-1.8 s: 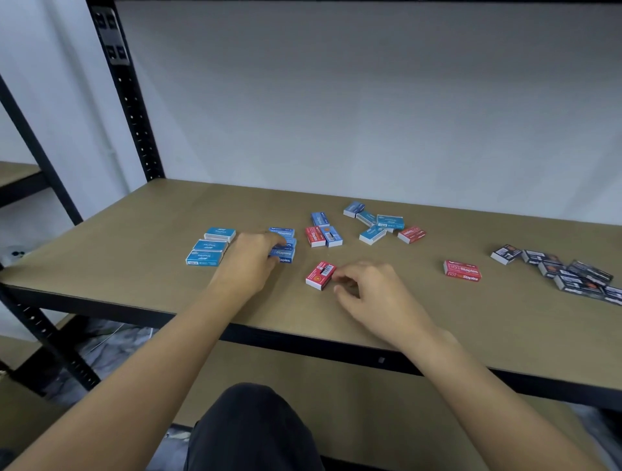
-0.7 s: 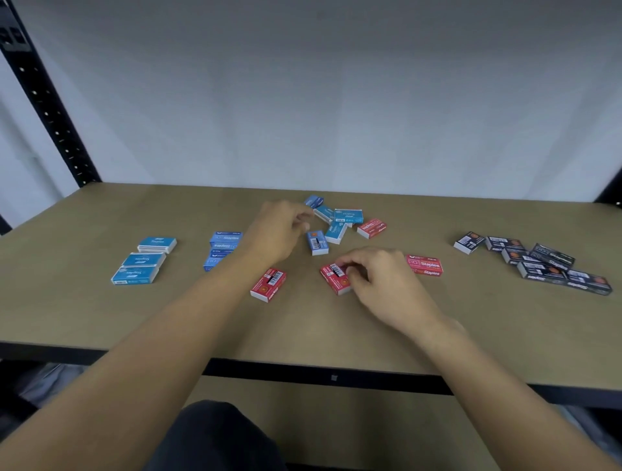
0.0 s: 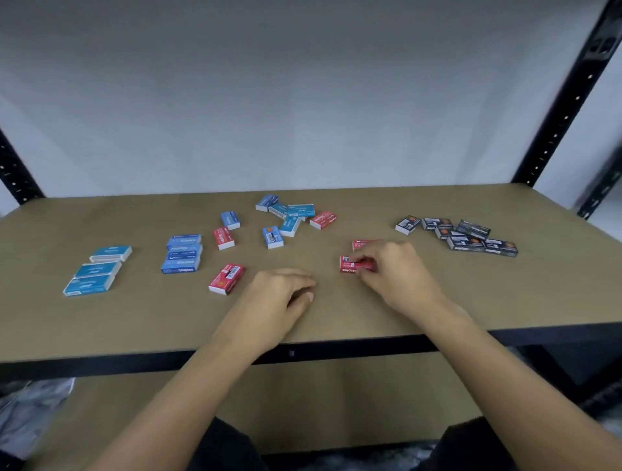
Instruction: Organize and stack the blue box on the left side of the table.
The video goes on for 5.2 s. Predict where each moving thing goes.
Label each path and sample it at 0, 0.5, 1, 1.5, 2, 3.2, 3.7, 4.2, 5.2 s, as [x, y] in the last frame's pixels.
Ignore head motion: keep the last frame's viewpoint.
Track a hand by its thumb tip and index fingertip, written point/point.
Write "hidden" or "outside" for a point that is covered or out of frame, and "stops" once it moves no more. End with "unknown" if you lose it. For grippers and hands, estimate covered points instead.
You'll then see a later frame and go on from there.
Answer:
red staples box: [356, 264] [373, 253] [369, 249] stops
red staples box: [323, 220] [323, 220] [323, 220] [355, 228] stops
red staples box: [226, 279] [226, 279] [226, 279] [226, 279] [226, 279] [360, 262] stops
teal staples box: [301, 211] [301, 211] [301, 211] [301, 211] [301, 211] [301, 211] [301, 211] [299, 213] [133, 229]
left hand: [310, 292]/[317, 279] [327, 286]/[333, 275] [326, 286]/[330, 272] [325, 285]/[333, 274] [295, 298]/[302, 289] [295, 281]/[299, 271] [289, 270]/[295, 263] [289, 268]/[293, 263] [148, 302]/[158, 296]
right hand: [362, 271]/[348, 262] [380, 256]/[370, 246] [353, 224]/[327, 219] [374, 228]/[359, 227] [337, 240]/[332, 237] [366, 271]/[363, 258] [308, 215]/[303, 200] [304, 214]/[304, 216] [144, 229]/[140, 222]

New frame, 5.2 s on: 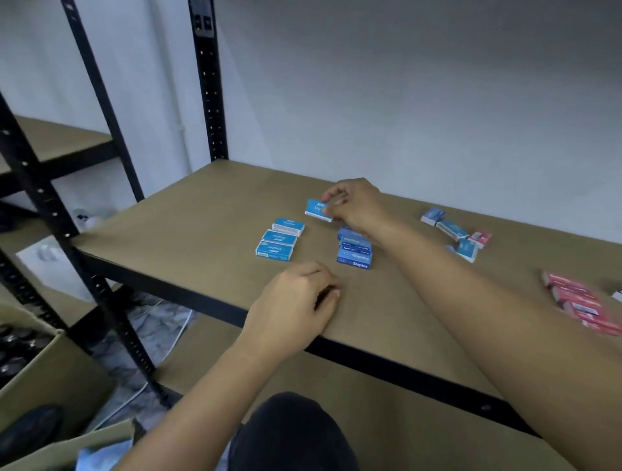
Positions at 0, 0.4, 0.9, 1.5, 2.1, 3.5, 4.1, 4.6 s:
teal staples box: [319, 210] [300, 216] stops
teal staples box: [467, 250] [467, 250] [467, 250] [467, 250] [470, 248] [318, 236] stops
blue staples box: [448, 257] [448, 257] [448, 257] [448, 257] [448, 257] [448, 257] [451, 256] [410, 262]
left hand: [337, 289]/[341, 285] [334, 285]/[337, 284] [358, 286]/[360, 285] [461, 301]/[463, 296] [427, 306]/[427, 299] [400, 293]/[407, 288] [440, 305]/[443, 305] [404, 299]/[404, 298]
right hand: [326, 213]/[324, 205] [309, 215]/[309, 213] [352, 219]/[348, 215] [492, 259]/[464, 244] [461, 258]/[466, 243] [432, 231]/[427, 229] [457, 266]/[446, 247] [423, 258]/[423, 258]

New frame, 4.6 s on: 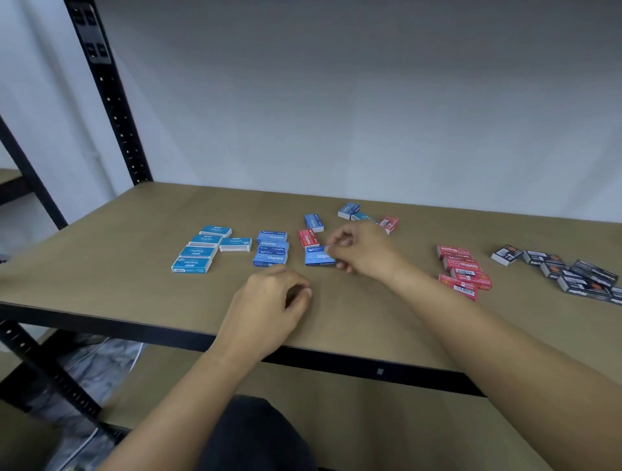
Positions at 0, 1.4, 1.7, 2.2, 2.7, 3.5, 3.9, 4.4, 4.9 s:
red staples box: [308, 238] [388, 249] [424, 257] [418, 266] stops
red staples box: [389, 224] [389, 224] [389, 224] [389, 224] [405, 223] hidden hidden [431, 255] [431, 255]
blue staples box: [320, 255] [300, 263] stops
blue staples box: [314, 222] [314, 222] [314, 222] [314, 222] [314, 222] [314, 222] [313, 221] [311, 236] [310, 247]
left hand: [307, 290]/[309, 289] [369, 291]/[371, 285] [396, 295]/[397, 290] [379, 281]/[385, 277] [378, 280]/[386, 277] [354, 294]/[361, 288] [310, 291]/[317, 284] [311, 290]/[317, 288] [316, 291]/[323, 290]
right hand: [330, 250]/[330, 250] [393, 257]/[389, 248] [429, 261]/[422, 256] [411, 224]/[392, 211] [410, 226]/[408, 219] [394, 247]/[395, 250] [321, 222]/[314, 215] [321, 239]/[314, 232] [344, 236]/[339, 234]

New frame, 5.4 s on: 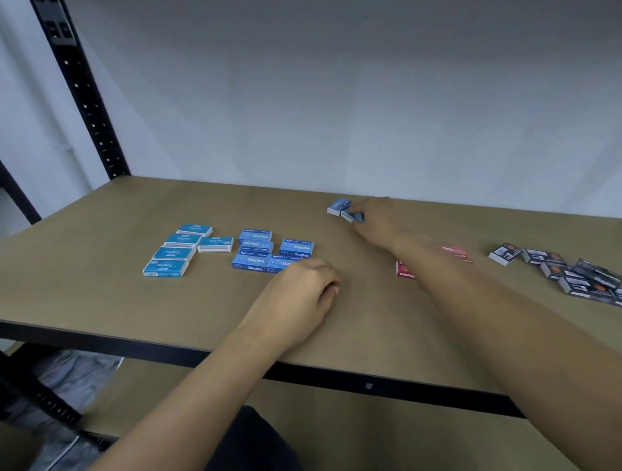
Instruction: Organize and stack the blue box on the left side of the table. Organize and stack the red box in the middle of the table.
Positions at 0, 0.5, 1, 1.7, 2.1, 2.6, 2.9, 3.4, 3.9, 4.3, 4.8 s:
teal staples box: [352, 216] [311, 217] [209, 258] [199, 257] [199, 257] [199, 257] [199, 257] [199, 257] [199, 257] hidden hidden
blue staples box: [338, 206] [338, 206] [338, 206] [338, 206] [338, 207] [329, 217] [306, 233] [308, 244] stops
left hand: [334, 285]/[339, 284] [297, 299]/[302, 293] [190, 303]/[198, 299] [225, 299]/[235, 292] [318, 293]/[329, 287] [316, 291]/[329, 287] [317, 293]/[326, 289] [316, 294]/[325, 291] [440, 315]/[446, 310] [612, 360]/[614, 354] outside
right hand: [354, 222]/[345, 225] [317, 226]/[310, 214] [214, 265]/[208, 253] [297, 213]/[292, 212] [357, 207]/[345, 203] [335, 221]/[330, 209] [311, 237]/[310, 223] [327, 238]/[317, 235] [486, 280]/[481, 277] outside outside

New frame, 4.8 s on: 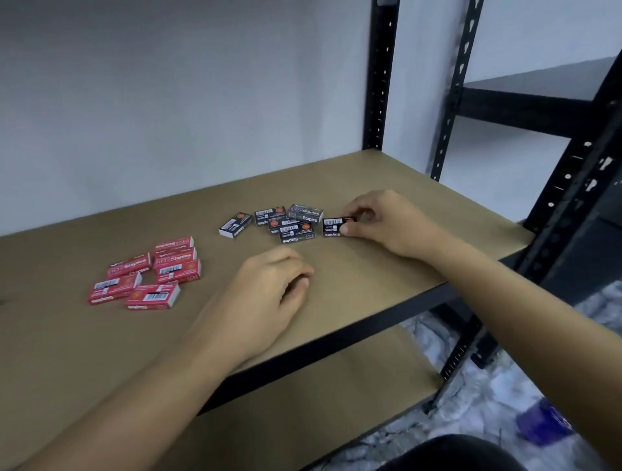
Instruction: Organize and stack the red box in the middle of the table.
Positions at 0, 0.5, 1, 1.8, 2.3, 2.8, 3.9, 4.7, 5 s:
black staples box: [296, 232] [296, 232] [296, 232] [296, 232] [296, 232] [296, 232] [296, 232] [301, 245] [300, 247]
left hand: [304, 278]/[314, 275] [305, 278]/[314, 274] [304, 279]/[315, 274] [304, 279]/[315, 273] [303, 278]/[314, 273] [302, 279]/[313, 273] [282, 257]/[290, 247] [296, 245]/[305, 230] [302, 245]/[304, 230]
right hand: [342, 228]/[343, 224] [352, 235]/[349, 216] [358, 232]/[348, 215] [351, 235]/[341, 215] [356, 226]/[353, 211] [335, 241]/[319, 211] [362, 233]/[360, 222] [377, 252]/[369, 246] [374, 256]/[368, 243]

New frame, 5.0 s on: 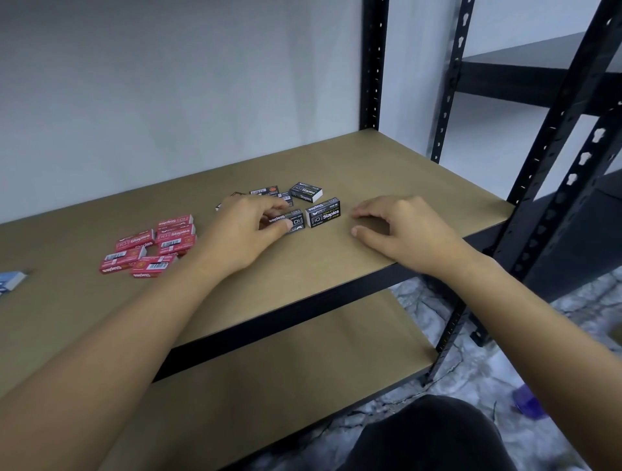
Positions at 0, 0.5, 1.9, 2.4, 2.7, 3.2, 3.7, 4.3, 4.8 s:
black staples box: [284, 198] [284, 198] [284, 198] [282, 204] [280, 204] [285, 208] [292, 212] stops
left hand: [288, 219]/[292, 206] [293, 230]/[296, 225] [277, 200]/[282, 196] [277, 211]/[274, 197] [269, 193]/[279, 190] [278, 201]/[288, 195] [285, 209]/[295, 203] [294, 230]/[302, 208] [282, 238]/[283, 222]
right hand: [356, 229]/[353, 218] [360, 227]/[352, 210] [358, 228]/[352, 210] [358, 222]/[352, 215] [358, 223]/[352, 213] [359, 221]/[352, 212] [359, 222]/[353, 212] [360, 222]/[352, 211] [359, 192]/[355, 190]

